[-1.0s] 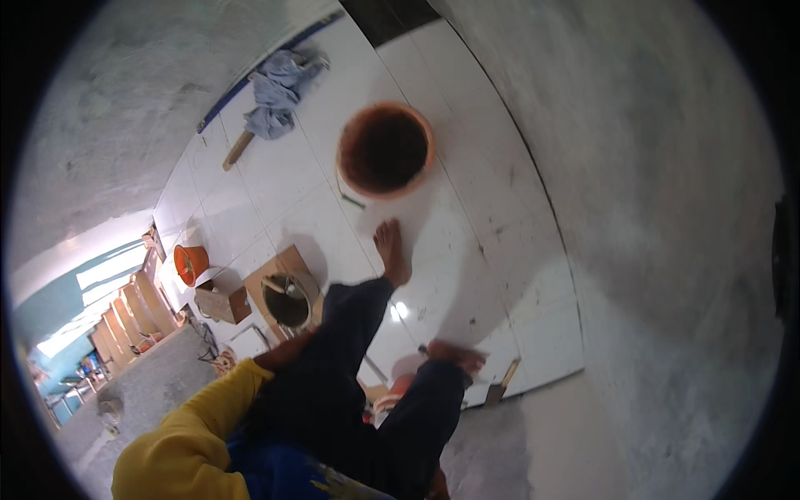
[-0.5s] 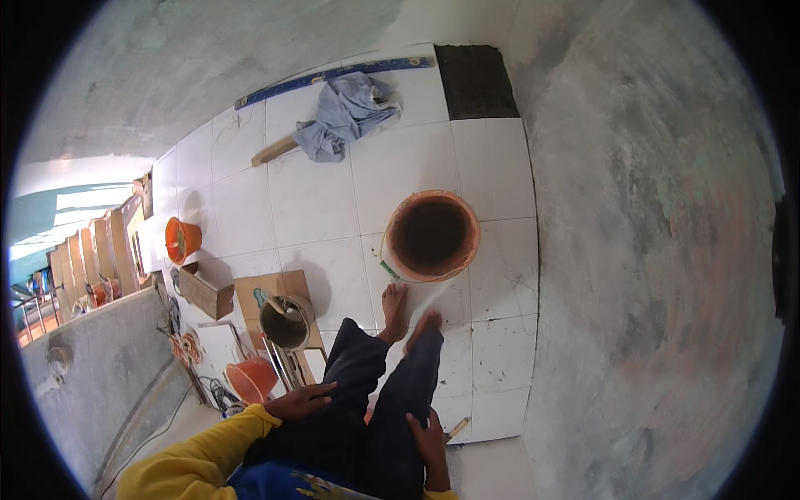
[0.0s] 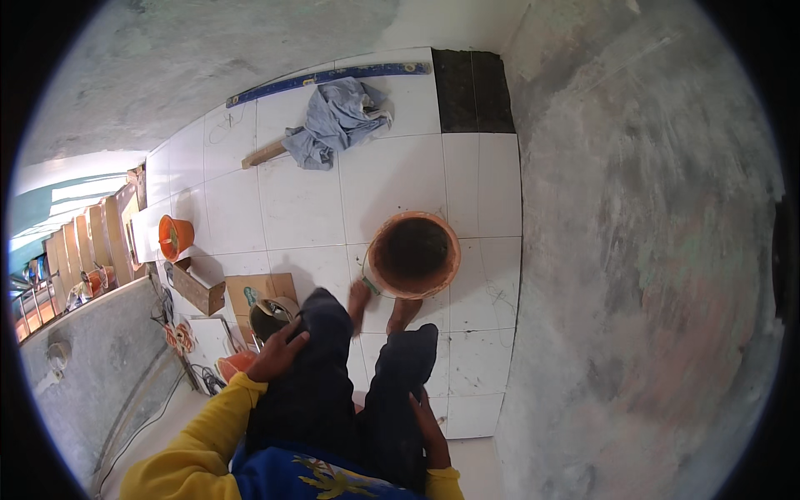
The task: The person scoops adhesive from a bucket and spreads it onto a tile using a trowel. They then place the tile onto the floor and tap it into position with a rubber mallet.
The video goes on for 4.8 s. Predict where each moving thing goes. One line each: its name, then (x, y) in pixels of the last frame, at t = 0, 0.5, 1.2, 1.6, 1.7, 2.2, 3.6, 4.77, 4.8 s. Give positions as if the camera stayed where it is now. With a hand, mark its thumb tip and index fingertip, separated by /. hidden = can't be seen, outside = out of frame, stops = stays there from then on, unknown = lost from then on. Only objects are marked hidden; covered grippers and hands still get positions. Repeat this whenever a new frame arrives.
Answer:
thin guide string tied to a nail: (479, 200) (479, 200) (525, 200) (534, 204) (532, 201) (532, 196) (521, 174) (287, 302) (280, 301)
left hand: (309, 339)/(301, 320) (338, 252)/(321, 238) (298, 204)/(302, 226) (299, 201)/(304, 221) (302, 202)/(306, 222) (310, 207)/(313, 228) (320, 171)/(323, 183) (539, 222)/(535, 216) (547, 227)/(542, 220)
right hand: (411, 395)/(414, 387) (484, 264)/(481, 270) (486, 60)/(487, 62) (492, 64)/(491, 65) (492, 63)/(491, 64) (489, 64)/(491, 68) (488, 99)/(492, 106) (329, 454)/(326, 450) (311, 455)/(308, 451)

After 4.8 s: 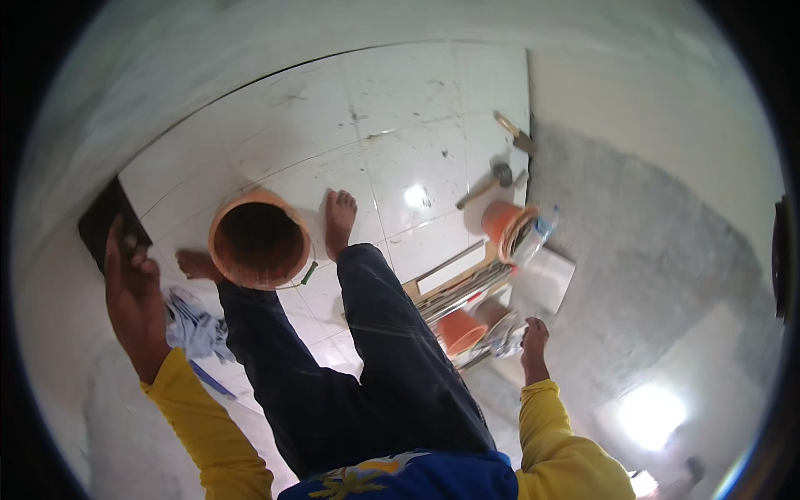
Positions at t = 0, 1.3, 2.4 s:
thin guide string tied to a nail: (369, 329) (482, 304) (491, 276)
left hand: (113, 245)/(122, 215) (460, 343)/(457, 329) (521, 180)/(524, 173)
right hand: (526, 316)/(522, 317) (506, 280)/(494, 275) (494, 278)/(489, 278)

